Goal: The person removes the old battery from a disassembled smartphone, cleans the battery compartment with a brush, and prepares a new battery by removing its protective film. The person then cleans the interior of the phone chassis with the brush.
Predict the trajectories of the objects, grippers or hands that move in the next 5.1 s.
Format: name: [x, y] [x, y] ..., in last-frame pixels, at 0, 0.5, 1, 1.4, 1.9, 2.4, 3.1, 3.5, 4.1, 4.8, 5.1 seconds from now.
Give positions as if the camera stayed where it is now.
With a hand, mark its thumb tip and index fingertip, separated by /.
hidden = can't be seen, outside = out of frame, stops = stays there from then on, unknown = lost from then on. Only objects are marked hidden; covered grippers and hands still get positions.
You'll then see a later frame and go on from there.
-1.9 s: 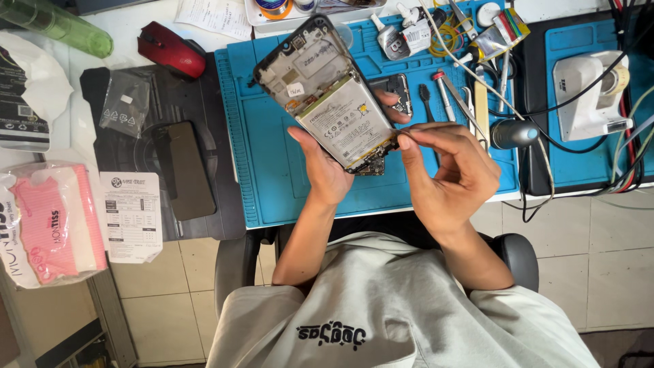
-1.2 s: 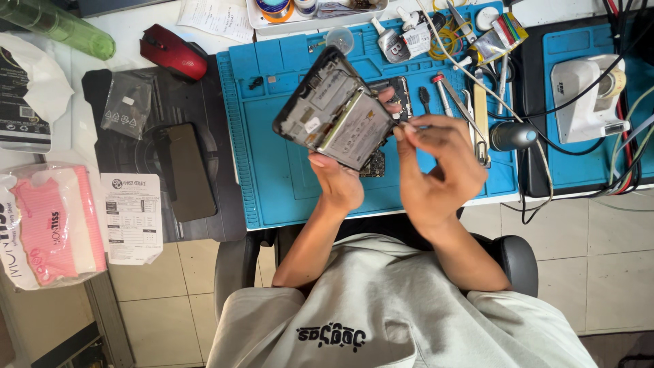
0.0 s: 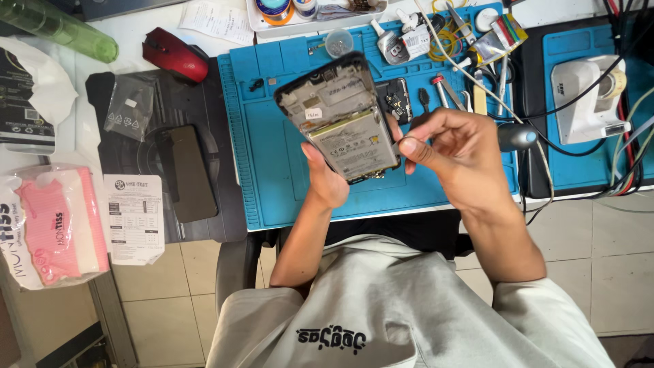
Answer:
open smartphone chassis with orange flex cables: [338, 118] [349, 126] [346, 135] [352, 134] [353, 132] [319, 108] [338, 108] [328, 98] [337, 114] [322, 120] [321, 122]
silver phone battery: [354, 145] [364, 150] [362, 159] [367, 160] [367, 158] [337, 133] [356, 137] [344, 123] [355, 132] [338, 138] [337, 141]
small grey pry pick: [399, 145] [407, 140] [407, 141] [402, 124] [405, 130] [392, 148] [391, 139] [391, 133] [397, 135] hidden hidden
left hand: [303, 149]/[357, 119] [313, 159]/[362, 127] [315, 171]/[358, 135] [316, 164]/[376, 137] [318, 159]/[378, 133] [282, 144]/[364, 115] [306, 147]/[348, 115] [296, 133]/[364, 109] [317, 169]/[368, 107] [302, 159]/[346, 100] [301, 161]/[349, 111]
right hand: [406, 145]/[413, 143] [413, 143]/[430, 143] [406, 141]/[430, 147] [408, 128]/[421, 126] [404, 133]/[425, 130] [399, 147]/[413, 146] [409, 137]/[416, 142] [396, 137]/[402, 134] [383, 144]/[387, 118] [354, 152]/[367, 141] [354, 151]/[365, 142]

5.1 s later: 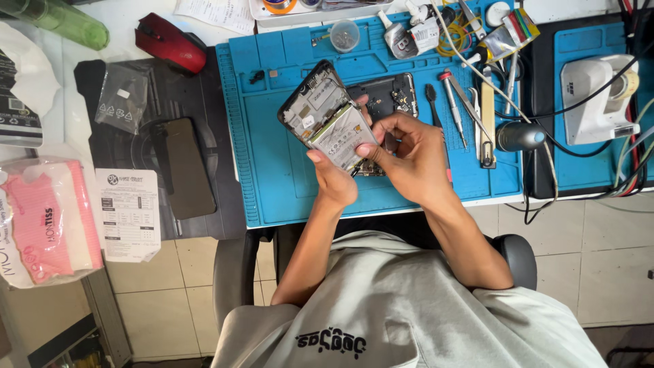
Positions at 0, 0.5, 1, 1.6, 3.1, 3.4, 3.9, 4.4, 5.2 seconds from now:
open smartphone chassis with orange flex cables: [328, 117] [339, 108] [340, 109] [296, 85] [221, 142] [233, 139] [267, 125] stops
silver phone battery: [343, 137] [353, 129] [352, 130] [361, 142] [290, 180] [297, 179] [297, 179] [297, 179] [352, 160]
left hand: [307, 159]/[357, 105] [320, 143]/[362, 105] [317, 142]/[368, 108] [272, 120]/[326, 88] [168, 170]/[228, 134] [184, 162]/[238, 135] [231, 121]/[243, 135] [224, 128]/[225, 115] [330, 171]/[326, 155]
right hand: [360, 147]/[372, 138] [368, 141]/[377, 132] [370, 143]/[380, 137] [373, 169]/[395, 190] [315, 208]/[299, 186] [323, 203]/[307, 184] [358, 183]/[355, 178] [331, 195]/[331, 163] [359, 178]/[354, 163]

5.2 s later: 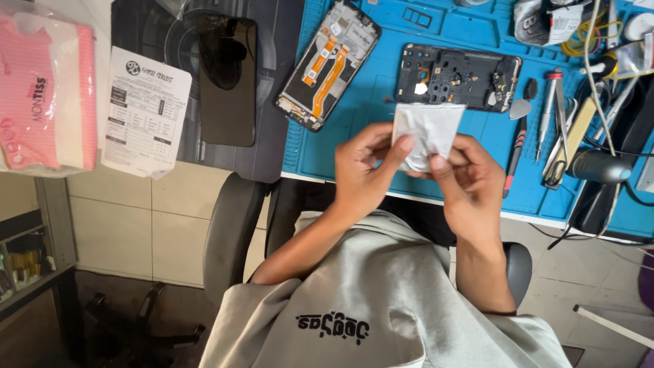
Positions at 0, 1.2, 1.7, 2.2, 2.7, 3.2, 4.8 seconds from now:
silver phone battery: [425, 136] [537, 131] [550, 132] [536, 94] [476, 84] [433, 89] [474, 100]
left hand: [412, 141]/[409, 122] [564, 114]/[547, 113] [551, 139]/[546, 122] [548, 124]/[549, 93] [487, 99]/[478, 85] [463, 84]/[465, 73] [496, 104]/[527, 64]
right hand: [435, 159]/[433, 140] [556, 127]/[561, 122] [598, 129]/[582, 117] [558, 118]/[580, 99] [509, 132]/[530, 98] outside unknown

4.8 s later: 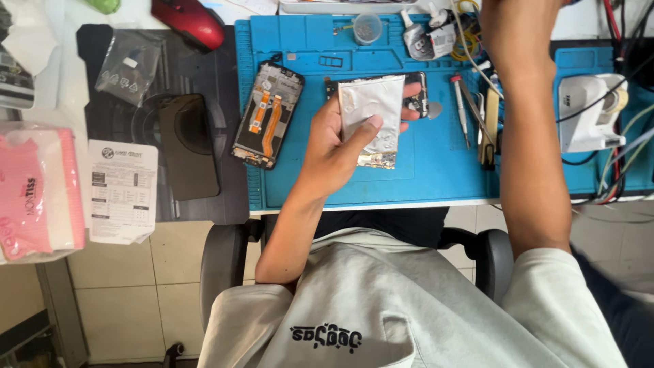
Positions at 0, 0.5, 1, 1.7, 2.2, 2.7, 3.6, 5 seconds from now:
silver phone battery: [371, 114] [400, 117] [399, 145] [399, 148] [398, 121] [394, 101] [395, 119] [381, 109]
black and red toothbrush: hidden [524, 70] [448, 127] [452, 143] [474, 205] [459, 206] [458, 223] [431, 176]
left hand: [377, 116]/[391, 81] [405, 109]/[415, 88] [405, 159]/[399, 138] [397, 163]/[391, 137] [398, 140]/[412, 132] [398, 130]/[395, 137] [406, 140]/[403, 137] [387, 134]/[391, 137]

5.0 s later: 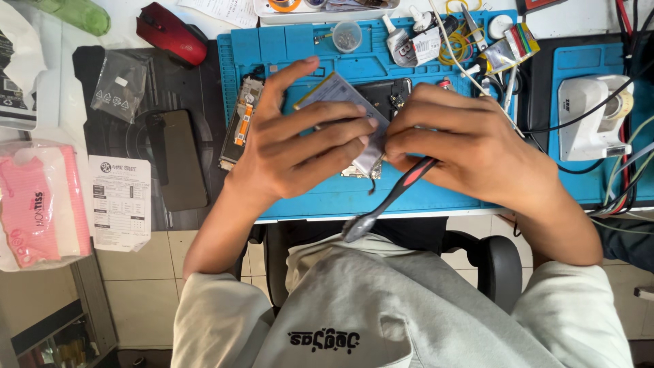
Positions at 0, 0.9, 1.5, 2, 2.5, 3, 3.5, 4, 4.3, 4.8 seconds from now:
silver phone battery: [344, 120] [369, 140] [372, 142] [358, 136] [326, 127] [317, 126] [325, 132] [309, 135] [293, 127] [328, 137]
black and red toothbrush: [403, 185] [440, 227] [531, 128] [538, 131] [414, 169] [396, 166] [400, 169] [383, 157] [372, 151] [397, 138]
left hand: [354, 144]/[356, 147] [380, 167]/[376, 169] [371, 173]/[383, 167] [383, 169]/[397, 127] [366, 138]/[376, 96] [359, 132]/[373, 99] [362, 138]/[376, 106] [348, 142]/[358, 108] [336, 135]/[343, 93] [365, 141]/[372, 105]
right hand: [393, 166]/[395, 149] [417, 175]/[418, 177] [437, 144]/[435, 133] [429, 135]/[434, 112] [412, 179]/[420, 144] [401, 175]/[403, 149] [400, 177]/[406, 152] [387, 161]/[389, 135] [380, 157]/[379, 129] [396, 154]/[398, 127]

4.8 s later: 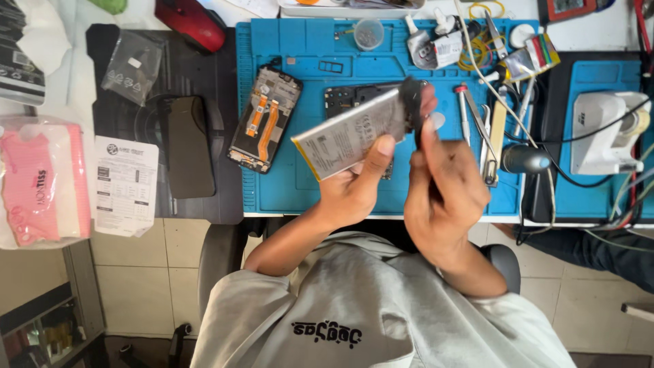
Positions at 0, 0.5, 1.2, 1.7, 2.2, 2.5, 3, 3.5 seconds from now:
silver phone battery: [349, 133] [332, 122] [350, 107] [343, 113] [356, 111] [357, 104] [353, 137] [377, 200]
black and red toothbrush: [419, 138] [408, 155] [423, 165] [411, 162] [433, 157] [430, 161] [434, 191] [438, 237]
left hand: [387, 139]/[396, 104] [380, 139]/[394, 95] [379, 126]/[400, 90] [376, 131]/[392, 93] [386, 122]/[401, 87] [387, 120]/[404, 85] [386, 154]/[397, 107] [401, 221]/[414, 172]
right hand: [414, 154]/[423, 127] [416, 160]/[423, 132] [425, 184]/[429, 155] [417, 177]/[421, 145] [434, 175]/[437, 150] [435, 177]/[438, 152] [452, 212]/[456, 194] [421, 223]/[426, 205]

